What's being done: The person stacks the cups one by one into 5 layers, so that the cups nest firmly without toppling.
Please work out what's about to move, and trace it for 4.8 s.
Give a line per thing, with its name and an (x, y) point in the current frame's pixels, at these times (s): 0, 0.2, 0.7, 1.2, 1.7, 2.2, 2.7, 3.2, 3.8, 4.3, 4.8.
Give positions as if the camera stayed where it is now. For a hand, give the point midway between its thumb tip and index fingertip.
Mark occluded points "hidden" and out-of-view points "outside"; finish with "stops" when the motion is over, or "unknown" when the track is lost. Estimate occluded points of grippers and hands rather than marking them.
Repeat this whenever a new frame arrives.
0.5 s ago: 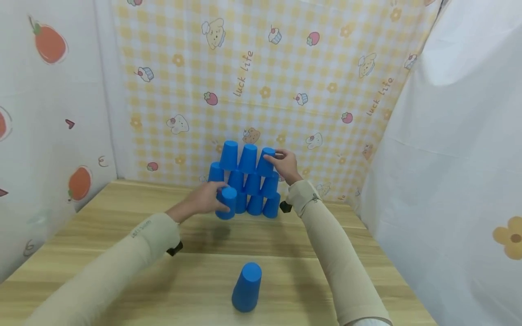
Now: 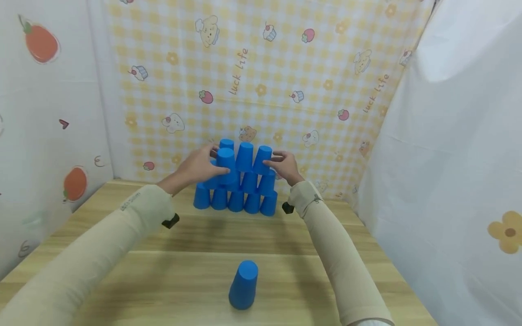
blue plastic cup: (226, 166) (230, 159) (236, 131) stops
blue plastic cup: (244, 283) (244, 283) (244, 283) (244, 283) (244, 283) (245, 282) (249, 258) (251, 242) (263, 209) (267, 166) (261, 139)
left hand: (220, 159) (224, 152) (231, 123) (229, 120) (231, 122) (229, 129) (224, 135) (217, 143) (235, 190) (254, 245) (247, 263)
right hand: (266, 156) (264, 157) (271, 159) (255, 216) (245, 263) (244, 274) (250, 251) (251, 234) (265, 199) (269, 156) (262, 128)

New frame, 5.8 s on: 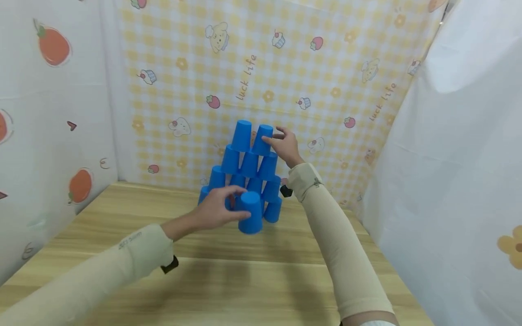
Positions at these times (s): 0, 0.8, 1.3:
blue plastic cup: (250, 213) (261, 118) (262, 110)
left hand: (246, 204) (254, 106) (256, 97)
right hand: (268, 130) (275, 162) (264, 175)

